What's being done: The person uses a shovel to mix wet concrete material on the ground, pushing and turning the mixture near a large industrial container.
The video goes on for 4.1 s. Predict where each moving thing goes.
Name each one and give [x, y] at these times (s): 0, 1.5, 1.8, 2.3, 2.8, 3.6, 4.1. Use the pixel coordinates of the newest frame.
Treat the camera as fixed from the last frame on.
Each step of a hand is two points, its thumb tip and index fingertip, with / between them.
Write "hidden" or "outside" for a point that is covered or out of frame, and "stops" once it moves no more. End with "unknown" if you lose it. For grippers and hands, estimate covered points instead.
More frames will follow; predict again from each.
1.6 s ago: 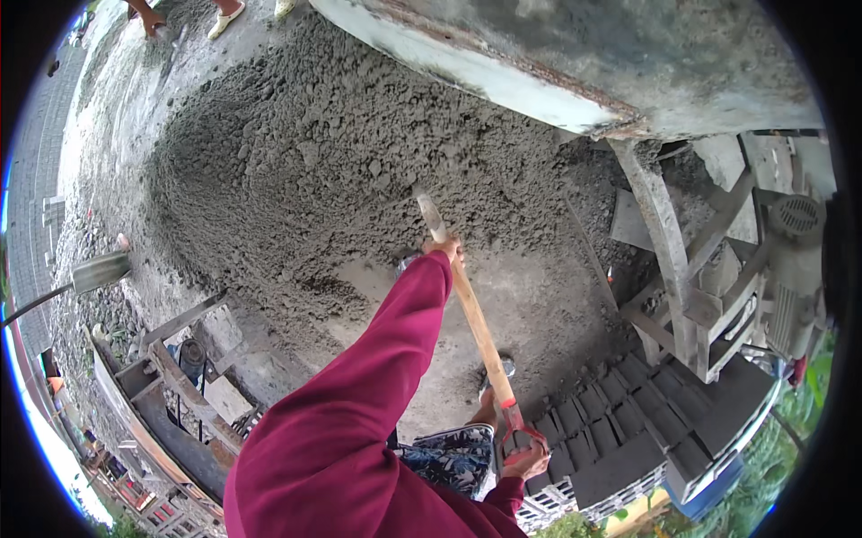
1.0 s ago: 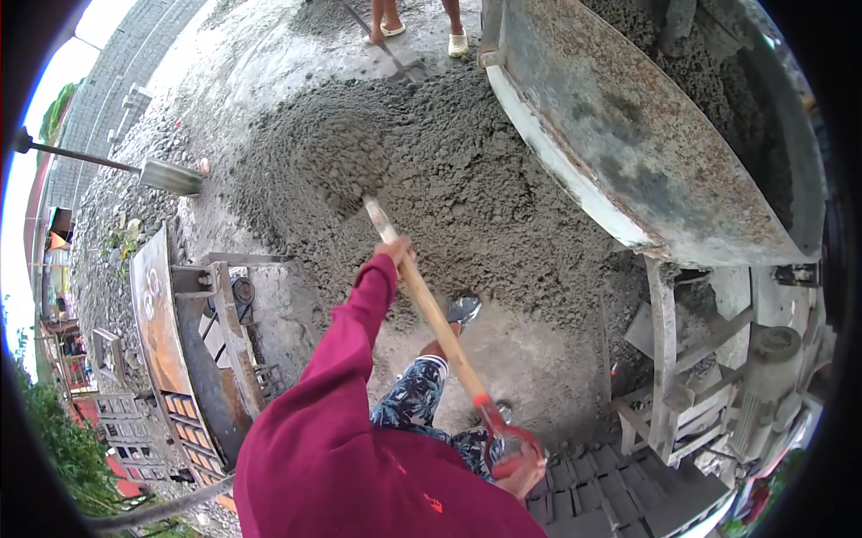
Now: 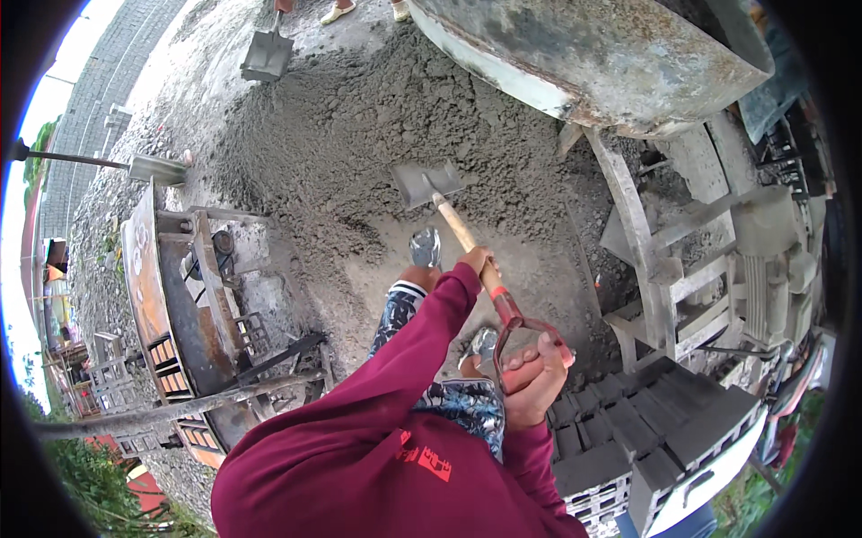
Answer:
shovel with wooden shaft and red handle: [463, 237] [435, 242] [382, 209] [356, 183] [511, 277] [497, 188] [496, 214]
left hand: [490, 253]/[489, 257] [436, 210]/[435, 216] [378, 179]/[379, 183] [358, 168]/[366, 175] [523, 279]/[521, 286] [510, 196]/[509, 212] [485, 188]/[481, 207]
right hand: [549, 342]/[545, 352] [493, 370]/[491, 369] [500, 343]/[498, 344] [415, 218]/[429, 213] [576, 472]/[567, 477] [547, 288]/[544, 292] [539, 339]/[537, 338]

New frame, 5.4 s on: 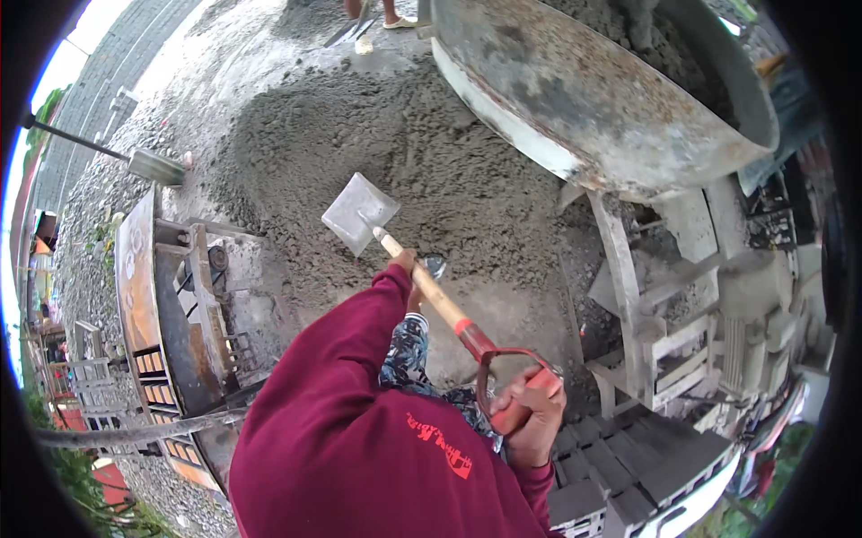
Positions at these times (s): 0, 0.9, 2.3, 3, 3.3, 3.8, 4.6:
shovel with wooden shaft and red handle: [428, 288] [539, 293] [464, 305] [413, 309] [518, 380] [564, 325] [522, 297]
left hand: [413, 251]/[418, 259] [543, 305]/[542, 306] [468, 270]/[468, 279] [409, 256]/[413, 263] [525, 373]/[521, 376] [564, 334]/[561, 336] [517, 267]/[507, 281]
right hand: [526, 389]/[531, 376] [609, 402]/[605, 404] [515, 434]/[509, 428] [535, 413]/[539, 379] [580, 535]/[584, 516] [616, 444]/[618, 419] [535, 407]/[535, 406]

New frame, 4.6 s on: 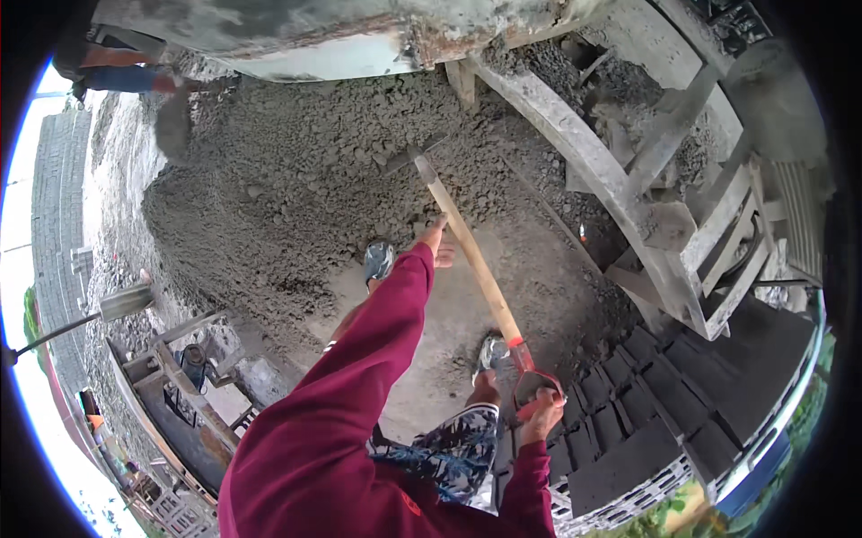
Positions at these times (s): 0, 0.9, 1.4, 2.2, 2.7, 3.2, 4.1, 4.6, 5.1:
shovel with wooden shaft and red handle: [471, 252] [372, 327] [155, 301] [404, 360] [363, 276] [414, 264] [371, 336] [154, 275] [436, 404]
left hand: [449, 214]/[451, 234] [372, 282]/[373, 290] [186, 242]/[190, 248] [453, 337]/[458, 340] [393, 251]/[401, 261] [393, 256]/[402, 272] [372, 293]/[374, 299] [165, 244]/[172, 246] [464, 362]/[465, 367]
right hand: [543, 392]/[544, 388] [495, 460]/[492, 452] [120, 409]/[126, 367] [515, 493]/[520, 457] [441, 386]/[448, 348] [520, 371]/[520, 373] [464, 503]/[456, 496] [185, 373]/[195, 352] outside

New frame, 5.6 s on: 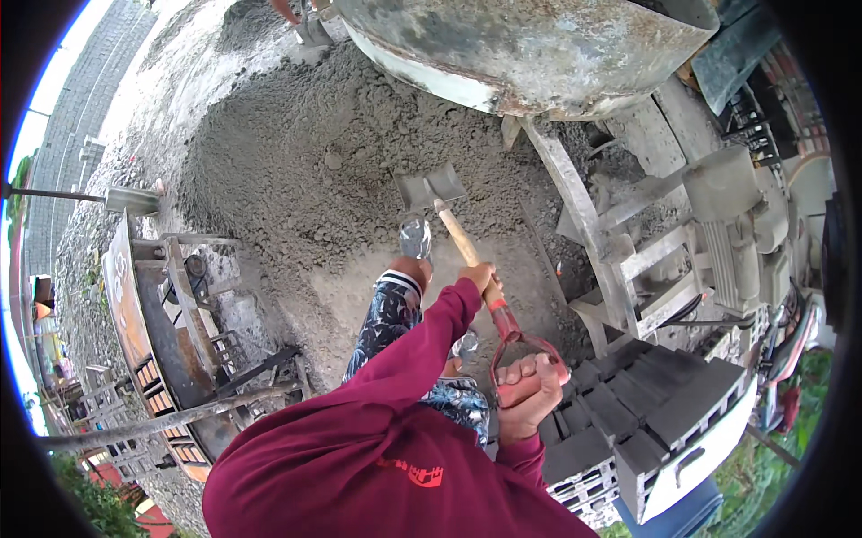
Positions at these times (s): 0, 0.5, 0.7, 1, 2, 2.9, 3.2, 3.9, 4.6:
shovel with wooden shaft and red handle: [469, 256] [461, 232] [455, 236] [457, 250] [303, 209] [407, 319] [372, 254] [410, 232] [383, 263]
left hand: [494, 268]/[493, 273] [454, 237]/[458, 251] [422, 241]/[423, 256] [451, 216]/[445, 231] [302, 182]/[302, 186] [433, 317]/[433, 321] [410, 266]/[410, 269] [405, 217]/[411, 234] [378, 233]/[379, 239]
right hand: [547, 365]/[540, 374] [489, 322]/[491, 324] [486, 335]/[490, 336] [492, 362]/[493, 364] [415, 323]/[414, 326] [499, 453]/[495, 460] [418, 330]/[415, 336] [493, 300]/[493, 300] [473, 373]/[470, 376]

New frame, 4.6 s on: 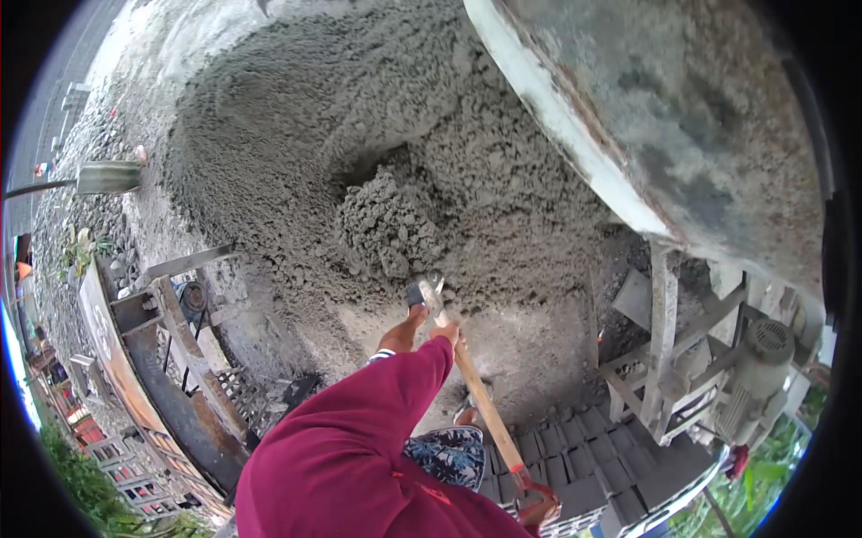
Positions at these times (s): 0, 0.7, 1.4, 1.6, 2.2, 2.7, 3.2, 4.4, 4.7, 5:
shovel with wooden shaft and red handle: [466, 366] [406, 399] [552, 447] [565, 454] [542, 395] [503, 364] [486, 404] outside outside outside
left hand: [458, 320]/[459, 328] [366, 282]/[373, 290] [550, 421]/[548, 421] [561, 422]/[560, 422] [533, 380]/[527, 383] [510, 308]/[502, 314] [486, 353]/[484, 360] [378, 489]/[376, 478] unknown
right hand: [546, 489]/[542, 490] outside/[505, 536] [575, 524]/[568, 529] [592, 537]/[586, 537] [561, 471]/[566, 464] [521, 473]/[522, 472] [527, 521]/[523, 517] outside outside outside

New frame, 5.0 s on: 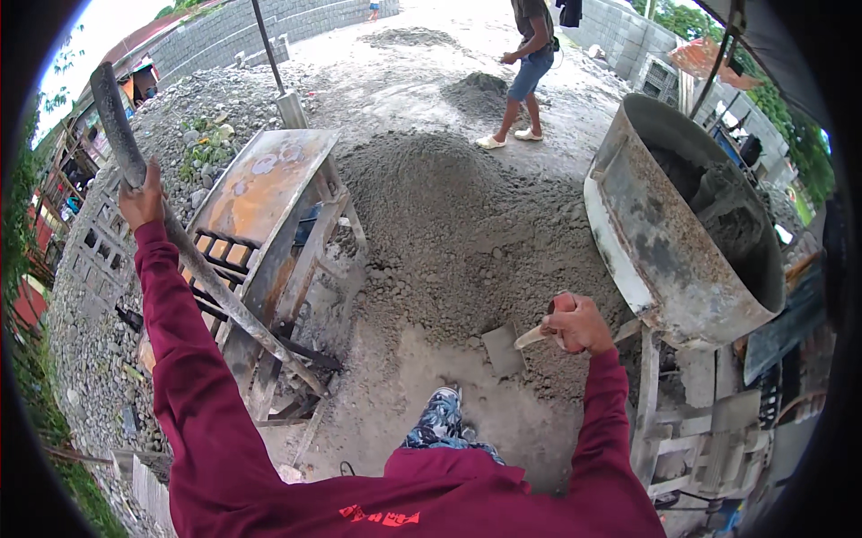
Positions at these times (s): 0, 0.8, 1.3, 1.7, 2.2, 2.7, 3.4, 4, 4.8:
shovel with wooden shaft and red handle: [532, 336] [547, 346] [541, 350] [553, 350] [540, 342] [453, 305] [427, 284] [430, 266] [441, 274]
left hand: [154, 157]/[147, 173] [154, 151]/[149, 171] [157, 149]/[149, 171] [156, 153]/[148, 175] [315, 302]/[316, 304] [440, 307]/[439, 310] [415, 293]/[415, 300] [416, 274]/[417, 282] [425, 285]/[424, 296]
right hand: [552, 321]/[559, 318] [579, 323]/[581, 320] [575, 322]/[579, 319] [591, 331]/[593, 327] [546, 345]/[554, 341] [525, 301]/[528, 293] [497, 263]/[497, 273] [506, 245]/[500, 258] [524, 237]/[521, 254]

